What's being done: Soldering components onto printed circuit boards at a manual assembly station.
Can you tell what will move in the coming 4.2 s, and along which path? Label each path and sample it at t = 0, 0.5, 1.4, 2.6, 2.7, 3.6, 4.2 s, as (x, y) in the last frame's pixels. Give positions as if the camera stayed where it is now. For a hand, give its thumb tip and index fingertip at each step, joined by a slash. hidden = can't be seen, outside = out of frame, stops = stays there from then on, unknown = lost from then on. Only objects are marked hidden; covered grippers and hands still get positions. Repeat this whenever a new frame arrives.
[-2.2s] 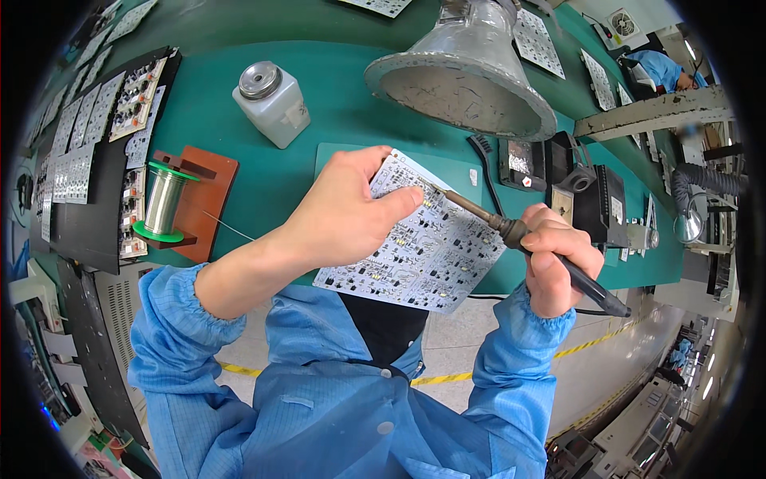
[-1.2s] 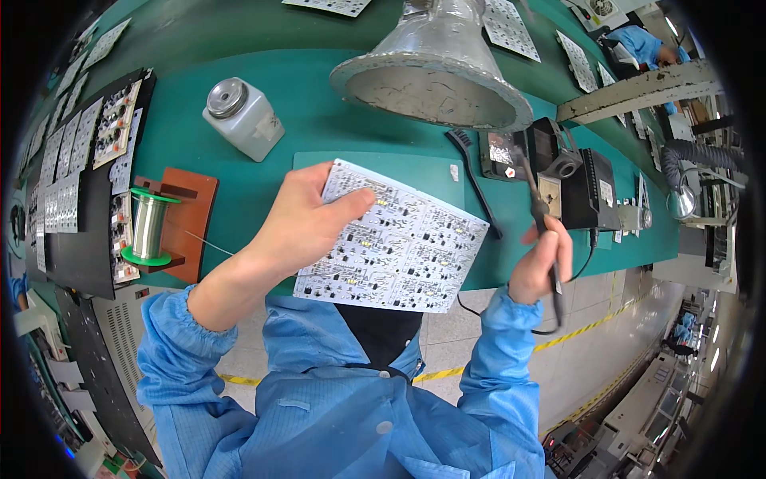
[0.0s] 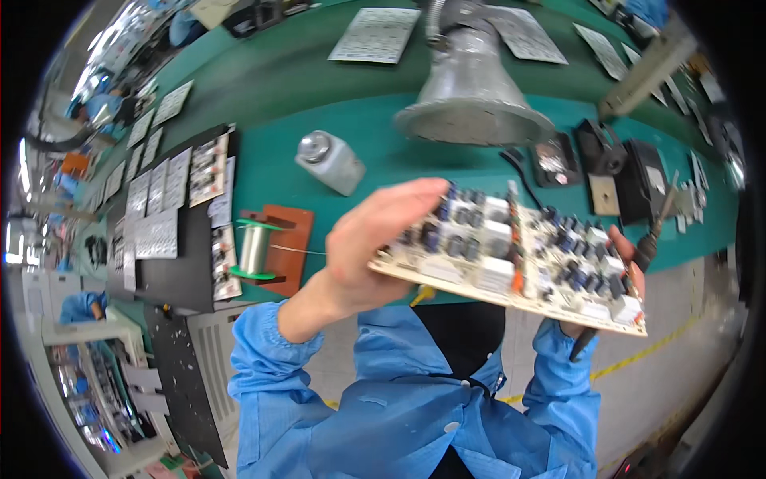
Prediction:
white circuit board panel: (512, 257) (378, 251) (269, 76) stops
white circuit board panel: (156, 234) (156, 234) (156, 234) (156, 234) (156, 234) (170, 239) (201, 233)
soldering iron: (640, 257) (605, 247) (553, 252) (556, 249) (559, 249) stops
left hand: (445, 250)/(431, 199) (295, 272)/(266, 236) (243, 77)/(219, 74) (187, 147)/(170, 153) (171, 195)/(155, 201) (193, 245)/(158, 245) (252, 298)/(177, 208)
right hand: (624, 262)/(616, 238) (566, 283)/(608, 244) (530, 271)/(548, 250) (537, 266)/(556, 245) (538, 265)/(557, 244) unknown

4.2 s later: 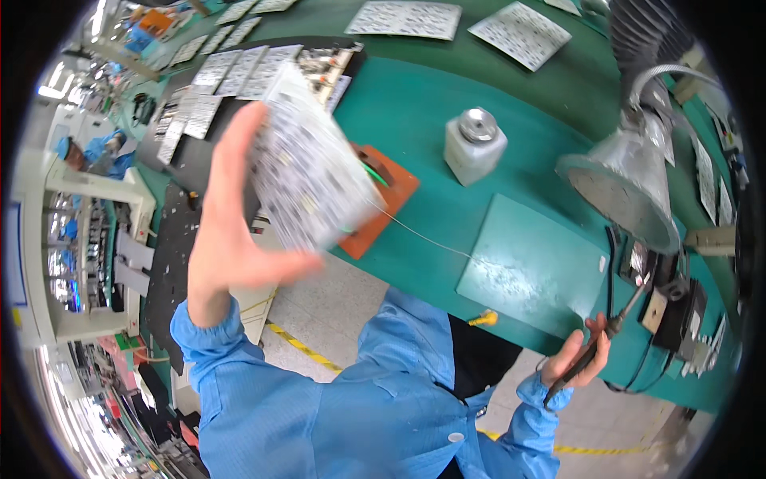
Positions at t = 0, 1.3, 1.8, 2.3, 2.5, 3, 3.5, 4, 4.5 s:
white circuit board panel: (309, 162) (543, 275) stops
soldering iron: (602, 335) (584, 315) (548, 358) (543, 356) (540, 356) (541, 356) (568, 336) (571, 329) (576, 329)
solder wire: (431, 241) (404, 241) (434, 258) (433, 258) (432, 258) (429, 258) (437, 252) (438, 251) (431, 245)
left hand: (317, 254)/(262, 107) (471, 268)/(477, 263) (497, 294)/(500, 292) (496, 296)/(499, 293) (495, 296)/(498, 295) (492, 297)/(496, 294) (504, 293)/(508, 289) (500, 287)/(508, 282) (497, 282)/(502, 279)
right hand: (579, 338)/(606, 331) (546, 327)/(578, 309) (536, 369)/(545, 366) (532, 369)/(536, 359) (529, 369)/(533, 358) (531, 369)/(535, 360) (570, 349)/(574, 338) (576, 339)/(577, 331) (579, 342)/(579, 334)

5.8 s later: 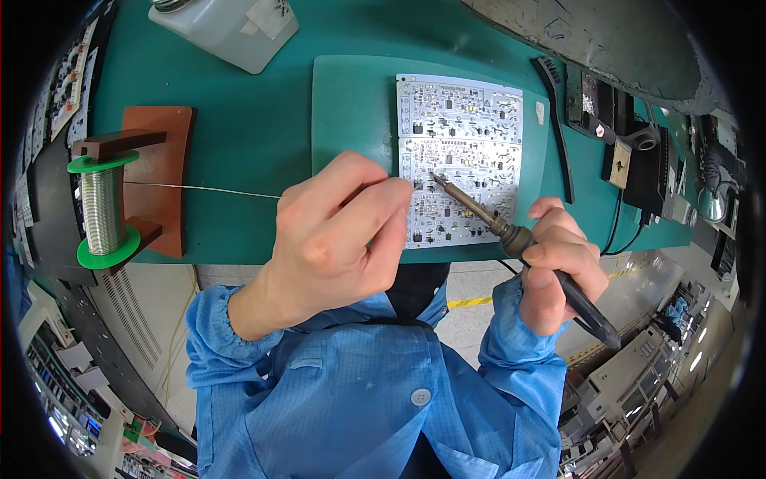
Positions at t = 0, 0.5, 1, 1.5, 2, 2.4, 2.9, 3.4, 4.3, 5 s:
soldering iron: (527, 251) (608, 210) (614, 208) (521, 302) (515, 298) (517, 294) (526, 294) (522, 291) (551, 281) (567, 189)
solder wire: (263, 195) (248, 202) (266, 213) (265, 213) (272, 216) (274, 216) (275, 219) (274, 220) (248, 209) (254, 204)
left hand: (391, 199)/(404, 192) (389, 217)/(396, 211) (396, 231)/(408, 227) (388, 245)/(397, 244) (396, 245)/(401, 243) (401, 245)/(407, 241) (396, 249)/(404, 246) (397, 250)/(405, 244) (379, 223)/(388, 220) (374, 204)/(375, 199)
right hand: (532, 272)/(533, 254) (615, 242)/(615, 200) (609, 236)/(622, 195) (519, 324)/(522, 306) (513, 317)/(515, 298) (516, 316)/(518, 297) (531, 315)/(534, 295) (525, 311)/(527, 293) (547, 309)/(552, 283) (529, 215)/(575, 177)

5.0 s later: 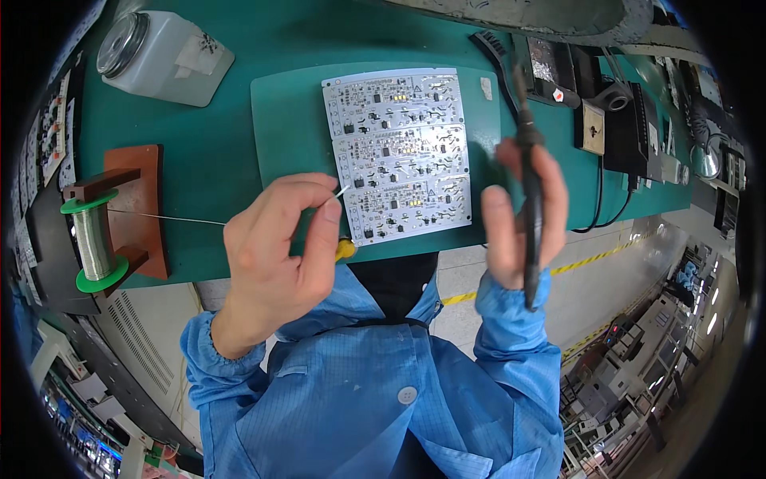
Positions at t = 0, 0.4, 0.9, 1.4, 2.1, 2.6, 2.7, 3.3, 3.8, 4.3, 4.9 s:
white circuit board panel: (399, 154) (406, 191) stops
soldering iron: (529, 162) (513, 209) (467, 272) (450, 270) (485, 242) (487, 215) (486, 213) (484, 216) (486, 214) (481, 224) (467, 255)
solder wire: (215, 222) (229, 242) (217, 217) (218, 216) (219, 210) (227, 204) (227, 204) (219, 207) (219, 202) (214, 200) (183, 224)
left hand: (325, 207)/(323, 202) (343, 239)/(343, 234) (339, 211)/(336, 212) (340, 214)/(338, 214) (339, 206)/(338, 203) (344, 196)/(347, 191) (343, 195)/(348, 188) (333, 198)/(337, 191) (336, 190)/(341, 186) (336, 189)/(341, 181) (296, 183)/(303, 176)
right hand: (493, 195)/(535, 148) (477, 242)/(518, 203) (458, 299)/(459, 280) (441, 301)/(439, 277) (484, 270)/(485, 250) (490, 241)/(488, 216) (495, 242)/(493, 217) (487, 246)/(487, 222) (489, 237)/(493, 216) (479, 243)/(475, 227) (439, 244)/(441, 235)

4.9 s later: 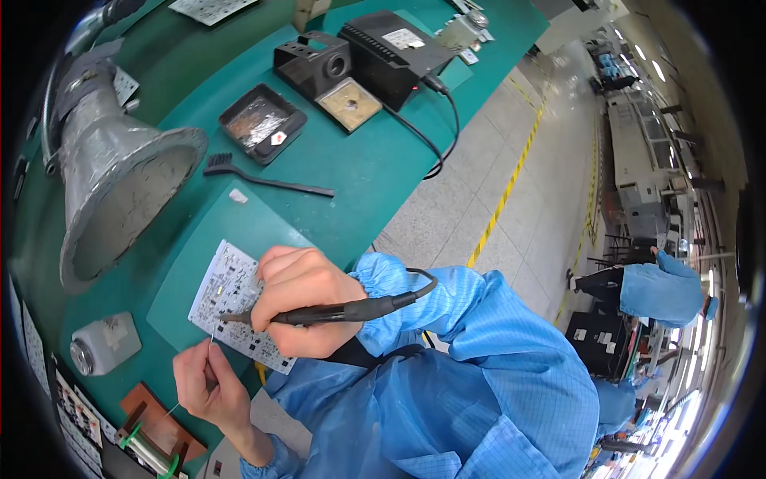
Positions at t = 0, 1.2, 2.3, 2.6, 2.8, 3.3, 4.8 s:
white circuit board panel: (239, 304) (239, 304) (239, 304) (239, 304) (239, 304) (239, 304) (233, 284)
soldering iron: (305, 315) (266, 296) (270, 302) (344, 151) (336, 161) (332, 226) (302, 266)
solder wire: (175, 407) (173, 393) (171, 391) (173, 393) (174, 398) stops
left hand: (211, 346)/(208, 340) (214, 330)/(208, 331) (205, 330)/(198, 327) (198, 334)/(191, 328) (202, 340)/(196, 336) (192, 344)/(185, 330) (219, 360)/(211, 357)
right hand: (281, 325)/(270, 323) (270, 307)/(270, 293) (277, 318)/(272, 304) (342, 175)/(340, 132) (324, 176)/(323, 138) (343, 261)/(331, 220) (308, 305)/(285, 278)

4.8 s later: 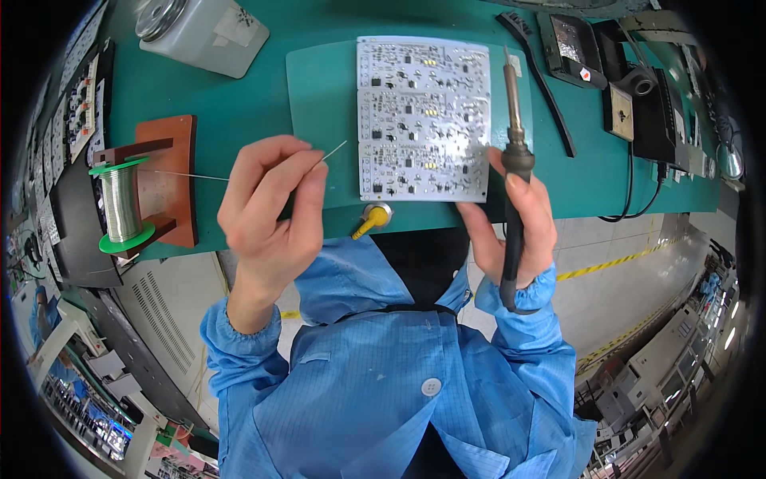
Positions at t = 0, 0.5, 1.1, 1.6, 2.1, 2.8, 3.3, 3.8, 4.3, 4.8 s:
white circuit board panel: (424, 119) (419, 109) (419, 109) (419, 109) (419, 109) (419, 109) (419, 109) (419, 109) (445, 100) (467, 198)
soldering iron: (517, 177) (543, 258) (526, 269) (528, 266) (618, 167) (595, 136) (606, 133) (600, 137) (601, 148) (591, 134)
solder wire: (218, 178) (296, 191) (296, 196) (296, 198) (250, 190) stops
left hand: (318, 173)/(319, 162) (422, 208)/(430, 203) (422, 205)/(425, 199) (419, 208)/(428, 196) (363, 189)/(351, 136) (367, 191)/(348, 115) (401, 199)/(369, 95) (393, 198)/(363, 93) (481, 194)/(430, 73) (443, 300)/(444, 172)
right hand: (461, 208)/(512, 173) (531, 281)/(541, 255) (517, 291)/(517, 271) (520, 292)/(519, 271) (618, 191)/(625, 149) (587, 129)/(597, 104) (590, 134)/(607, 108) (596, 139)/(603, 114) (596, 148)/(604, 123) (589, 137)/(596, 114)

